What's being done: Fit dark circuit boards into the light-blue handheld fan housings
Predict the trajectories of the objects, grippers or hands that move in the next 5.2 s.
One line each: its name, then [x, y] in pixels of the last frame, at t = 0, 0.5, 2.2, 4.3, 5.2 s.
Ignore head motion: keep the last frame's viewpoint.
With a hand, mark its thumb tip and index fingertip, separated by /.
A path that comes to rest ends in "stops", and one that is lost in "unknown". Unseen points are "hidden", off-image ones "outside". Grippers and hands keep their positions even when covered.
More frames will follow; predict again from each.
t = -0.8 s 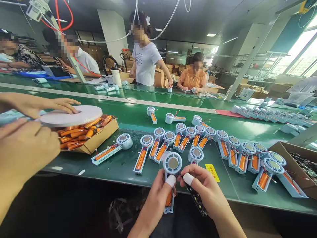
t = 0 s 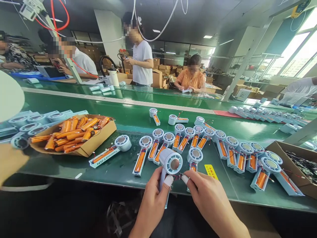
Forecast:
light-blue fan housing: [169, 175] [169, 178] [168, 172] [170, 161] [170, 161]
dark circuit board: [184, 180] [175, 187] [170, 186] [167, 169] [167, 169]
light-blue fan housing: [194, 163] [194, 163] [194, 163] [194, 163] [199, 171]
dark circuit board: hidden hidden hidden [212, 175] [189, 179]
left hand: [172, 176]/[170, 168] [166, 172]/[174, 171] [166, 170]/[166, 166] [196, 181]/[185, 166] [193, 176]/[194, 168]
right hand: [187, 180]/[185, 186] [170, 184]/[177, 206] [165, 211]/[172, 169] [225, 177]/[220, 178] [205, 162]/[200, 163]

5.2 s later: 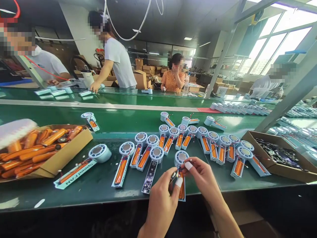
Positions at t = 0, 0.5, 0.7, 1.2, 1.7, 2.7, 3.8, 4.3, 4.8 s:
light-blue fan housing: [182, 172] [181, 172] [180, 173] [182, 175] [181, 176] [181, 176] [180, 177] [179, 178] [178, 180]
dark circuit board: [173, 182] [167, 173] [165, 173] [168, 178] [169, 179] [170, 180] [172, 180] [171, 179] [168, 183]
left hand: [177, 179]/[178, 170] [175, 166]/[176, 168] [175, 167]/[176, 169] [176, 174]/[180, 174] unknown
right hand: [187, 162]/[183, 163] [180, 175]/[178, 175] [180, 173]/[177, 176] [181, 175]/[177, 177] [181, 178]/[176, 179] [181, 177]/[176, 179] [180, 178]/[176, 179] [178, 179]/[174, 180] [175, 176]/[171, 176]

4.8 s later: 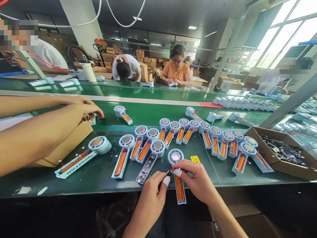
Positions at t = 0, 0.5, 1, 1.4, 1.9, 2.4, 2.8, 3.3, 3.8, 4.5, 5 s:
light-blue fan housing: [178, 173] [177, 174] [177, 175] [177, 175] [176, 175] [177, 175] [174, 177] [172, 175] stops
dark circuit board: [167, 176] [167, 177] [166, 178] [167, 177] [169, 175] [172, 179] [169, 181] [162, 179] [164, 175] [166, 173] [184, 199]
left hand: [168, 176]/[175, 178] [169, 177]/[174, 183] [168, 178]/[174, 183] [167, 179]/[172, 190] [165, 180]/[175, 185] [161, 191]/[174, 178] [160, 192]/[171, 179] [162, 180]/[168, 176] [161, 185]/[169, 177] [162, 181]/[172, 174] [169, 183]/[176, 180]
right hand: [175, 170]/[171, 170] [179, 168]/[172, 165] [177, 175]/[172, 176] [178, 177]/[172, 178] [176, 174]/[169, 174] [180, 170]/[166, 171] [171, 168]/[165, 176] [173, 170]/[168, 172] [173, 172]/[166, 174] [171, 170]/[166, 170] [175, 175]/[172, 177]

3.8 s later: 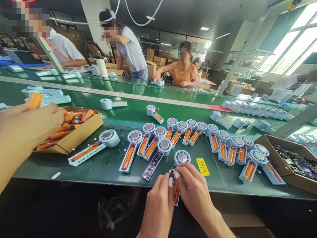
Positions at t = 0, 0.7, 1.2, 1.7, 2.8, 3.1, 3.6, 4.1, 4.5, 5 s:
light-blue fan housing: [179, 173] [180, 173] [178, 174] [178, 174] [180, 176] [179, 172] [177, 167] [183, 161] [183, 157] [183, 156]
dark circuit board: [170, 173] [172, 172] [191, 200] [197, 202] [192, 199] [189, 193] [186, 185] [187, 170] [186, 165] [186, 164]
left hand: [167, 183]/[175, 176] [168, 179]/[179, 174] [176, 182]/[182, 180] [183, 177]/[184, 170] [175, 174]/[178, 163] [177, 173]/[177, 165] [175, 173]/[171, 160] [177, 171]/[178, 163] [158, 174]/[160, 163] [159, 173]/[161, 162]
right hand: [180, 172]/[173, 173] [179, 169]/[173, 169] [182, 175]/[179, 177] [190, 185]/[188, 181] [187, 178]/[190, 206] [186, 182]/[183, 190] [184, 188]/[183, 167] [189, 184]/[192, 161] [189, 175]/[188, 159] [189, 177]/[185, 163]

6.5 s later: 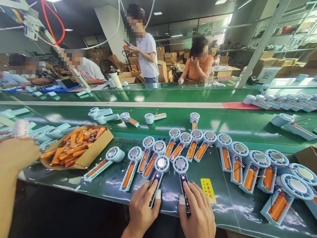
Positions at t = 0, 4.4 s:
light-blue fan housing: [154, 118] [172, 152]
left hand: [154, 192]/[158, 181] [146, 185]/[152, 172]
right hand: [184, 201]/[183, 183] [164, 155]/[171, 164]

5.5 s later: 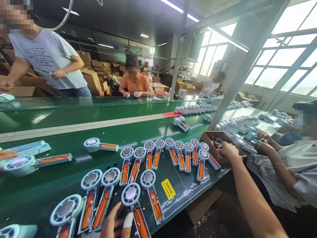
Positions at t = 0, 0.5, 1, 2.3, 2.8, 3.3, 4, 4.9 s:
light-blue fan housing: [136, 209] [136, 209] [136, 209] [136, 216] [133, 220] [131, 217] [132, 218] [131, 220]
dark circuit board: hidden hidden [204, 135] [106, 236] [118, 236] [120, 232] stops
right hand: [218, 148]/[221, 146] [224, 138]/[222, 140] [208, 139]/[207, 137] [136, 222]/[130, 227] [134, 223]/[127, 229] [131, 224]/[126, 232] [133, 223]/[122, 227] [125, 230]/[121, 234]

